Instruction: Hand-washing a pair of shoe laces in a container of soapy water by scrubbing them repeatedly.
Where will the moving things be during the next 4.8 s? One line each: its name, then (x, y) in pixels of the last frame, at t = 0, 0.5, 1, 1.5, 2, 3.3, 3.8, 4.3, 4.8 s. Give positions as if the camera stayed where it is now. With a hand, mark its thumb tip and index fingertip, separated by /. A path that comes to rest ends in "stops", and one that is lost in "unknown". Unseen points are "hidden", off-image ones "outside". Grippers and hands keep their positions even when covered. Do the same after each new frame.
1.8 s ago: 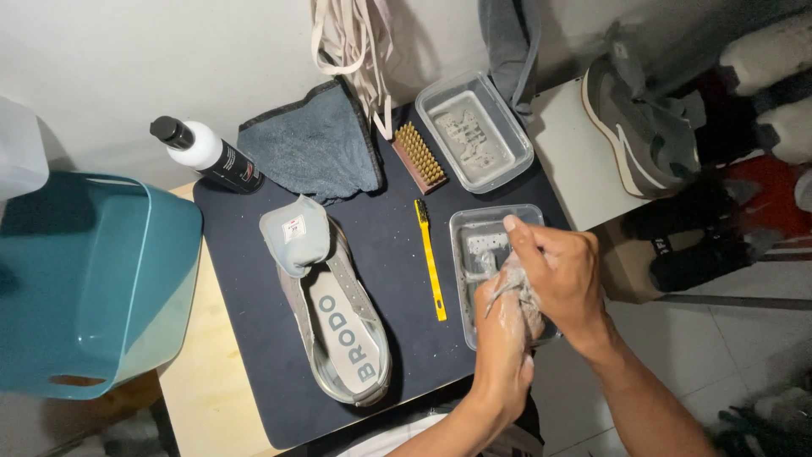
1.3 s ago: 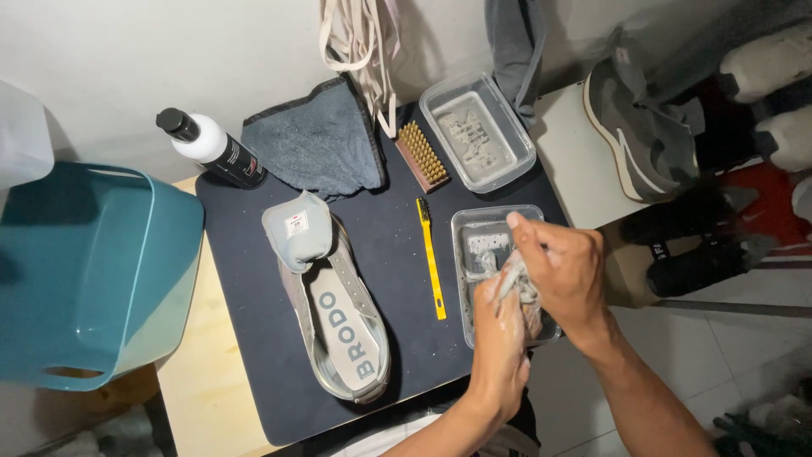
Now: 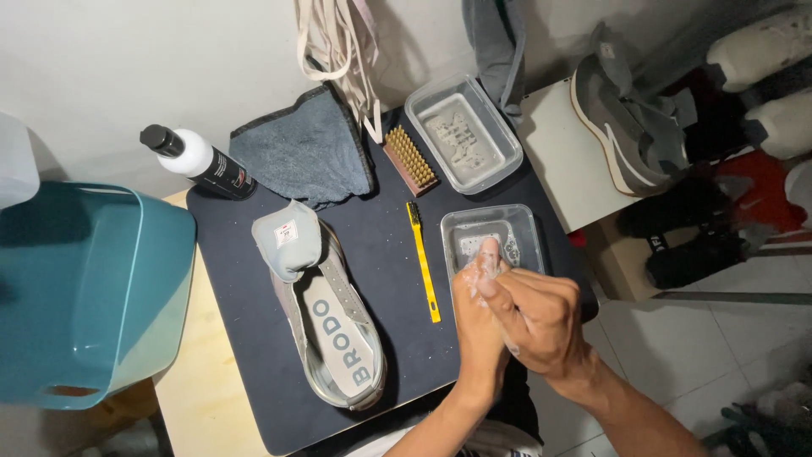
grey shoelace: (514, 284) (511, 290) (511, 297) (477, 282) (492, 293) (508, 297) (515, 275) (511, 286) (504, 289)
left hand: (494, 247)/(487, 291) (509, 256)/(510, 282) (468, 256)/(520, 260) (449, 245)/(493, 240) (452, 244)/(503, 264) (497, 254)/(498, 300) (488, 252)/(495, 304) (503, 256)/(509, 299) (497, 256)/(501, 298)
right hand: (491, 238)/(523, 279) (495, 230)/(523, 276) (503, 274)/(544, 279) (528, 281)/(528, 262) (503, 285)/(479, 250) (511, 238)/(533, 281) (526, 222)/(536, 260) (505, 234)/(535, 274) (494, 235)/(527, 277)

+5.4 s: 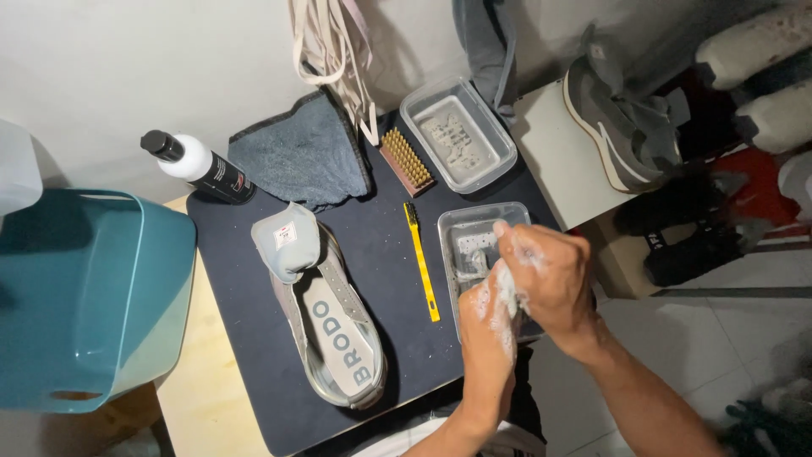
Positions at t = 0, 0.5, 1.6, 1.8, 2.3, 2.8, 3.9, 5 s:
grey shoelace: (509, 289) (540, 254) (527, 221) (535, 172) (462, 118) (447, 135) stops
grey shoelace: hidden (516, 301) (516, 301) (516, 301) (516, 301) (524, 295) (493, 273) (500, 295)
left hand: (500, 261)/(496, 310) (480, 246)/(495, 275) (488, 265)/(499, 238) (482, 272)/(496, 254) (514, 309)/(513, 260) (501, 296)/(515, 268) (462, 257)/(493, 277) (472, 250)/(499, 291)
right hand: (498, 233)/(529, 274) (583, 177)/(586, 230) (511, 204)/(542, 216) (526, 164)/(533, 125) (466, 99)/(451, 97) (445, 116)/(443, 96) (506, 261)/(489, 257) (490, 250)/(519, 277)

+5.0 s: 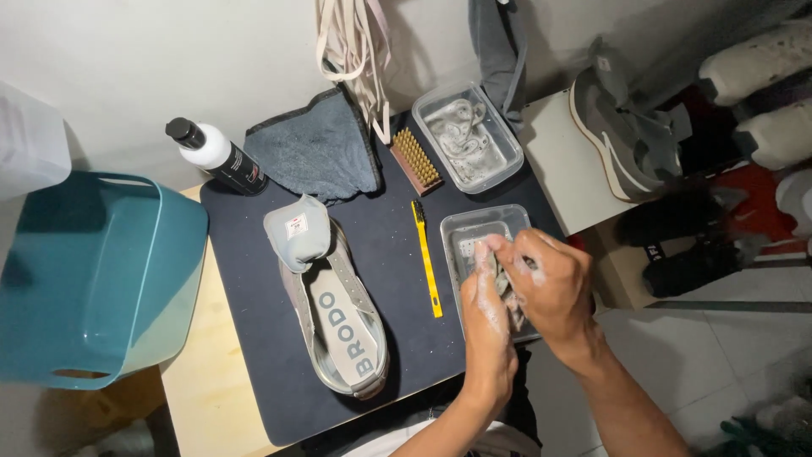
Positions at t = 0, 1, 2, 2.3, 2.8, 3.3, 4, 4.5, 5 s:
grey shoelace: (506, 284) (516, 277) (525, 265) (498, 271) (508, 290) (506, 281) (532, 272) (515, 254) (487, 256)
left hand: (478, 245)/(503, 285) (466, 242)/(544, 241) (497, 259)/(504, 286) (477, 251)/(492, 263) (498, 252)/(498, 298) (503, 252)/(503, 289) (488, 244)/(502, 253) (501, 256)/(508, 243) (473, 250)/(500, 245)
right hand: (496, 245)/(523, 272) (521, 214)/(517, 241) (542, 199)/(536, 241) (507, 230)/(501, 240) (505, 235)/(534, 279) (509, 230)/(540, 278) (559, 236)/(562, 278) (572, 241)/(550, 263) (529, 272)/(518, 272)

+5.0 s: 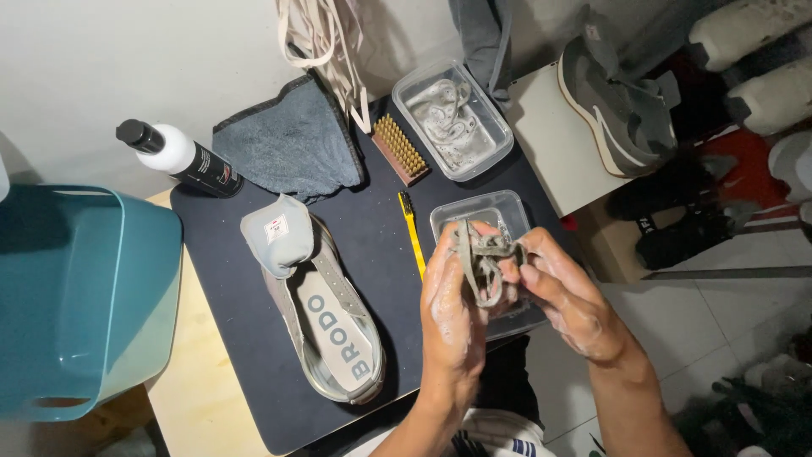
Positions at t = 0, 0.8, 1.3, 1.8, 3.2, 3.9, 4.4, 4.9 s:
grey shoelace: (482, 260) (509, 253) (493, 274) (515, 278) (532, 244) (622, 239) (597, 230) (599, 227)
left hand: (466, 248)/(495, 240) (441, 233)/(470, 256) (440, 233)/(493, 261) (497, 235)/(496, 293) (526, 257)/(507, 308) (549, 226)/(532, 279) (515, 238)/(521, 248) (541, 235)/(564, 225)
right hand: (526, 265)/(514, 266) (631, 208)/(573, 205) (513, 246)/(527, 277) (513, 228)/(527, 277) (531, 210)/(517, 229) (557, 246)/(558, 225) (675, 198)/(672, 202) (649, 203)/(637, 209)

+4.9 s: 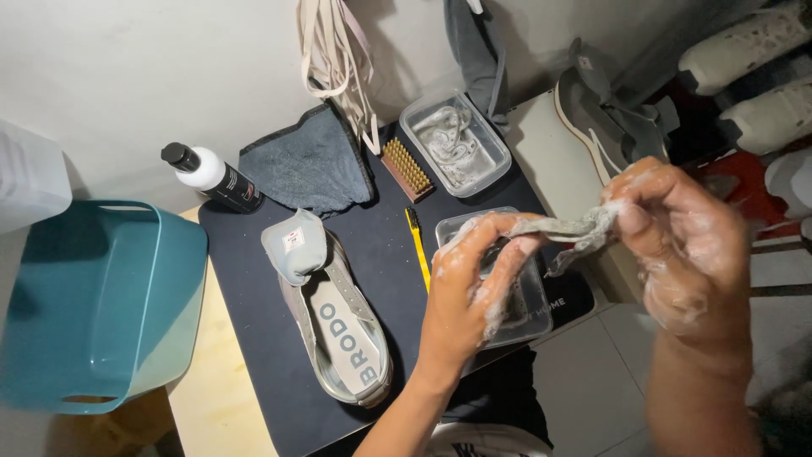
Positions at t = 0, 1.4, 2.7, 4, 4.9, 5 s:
grey shoelace: (581, 231) (554, 251) (523, 260) (488, 276) (497, 324) (507, 290)
left hand: (527, 237)/(549, 230) (526, 228)/(535, 266) (461, 239)/(507, 234) (472, 243)/(472, 291) (492, 246)/(487, 287) (500, 250)/(507, 290)
right hand: (624, 209)/(616, 216) (566, 277)/(558, 250) (567, 266)/(551, 263) (508, 250)/(522, 283) (487, 252)/(491, 279) (499, 229)/(520, 267)

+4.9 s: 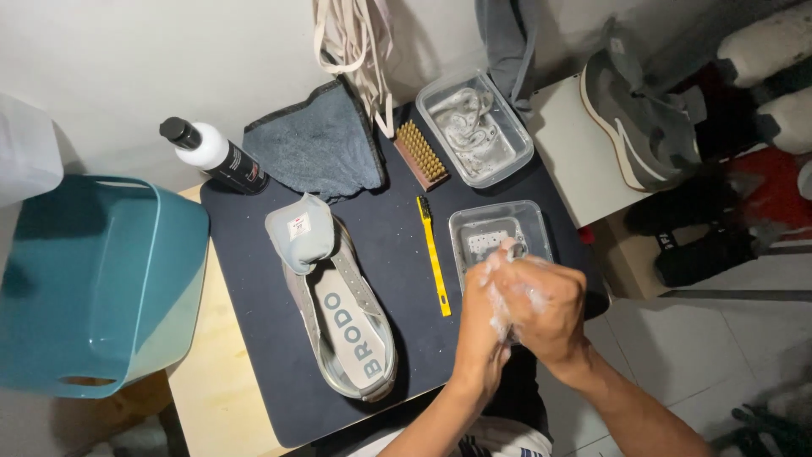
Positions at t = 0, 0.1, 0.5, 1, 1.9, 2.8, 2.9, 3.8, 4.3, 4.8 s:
grey shoelace: (510, 330) (523, 296) (520, 284) (525, 290) (525, 275) (538, 286) (544, 276) (535, 298) (510, 279) (528, 213)
left hand: (509, 247)/(501, 290) (518, 253)/(523, 295) (497, 250)/(519, 282) (519, 254)/(522, 298) (501, 261)/(522, 274) (490, 250)/(483, 294) (493, 250)/(494, 286) (512, 271)/(517, 317) (505, 250)/(501, 295) (486, 238)/(505, 223)
right hand: (505, 254)/(506, 282) (519, 230)/(538, 272) (529, 233)/(533, 266) (515, 247)/(538, 288) (547, 212)/(570, 254) (563, 303)/(568, 297) (569, 287)/(571, 291) (529, 275)/(547, 306) (505, 296)/(536, 330) (548, 158)/(581, 200)

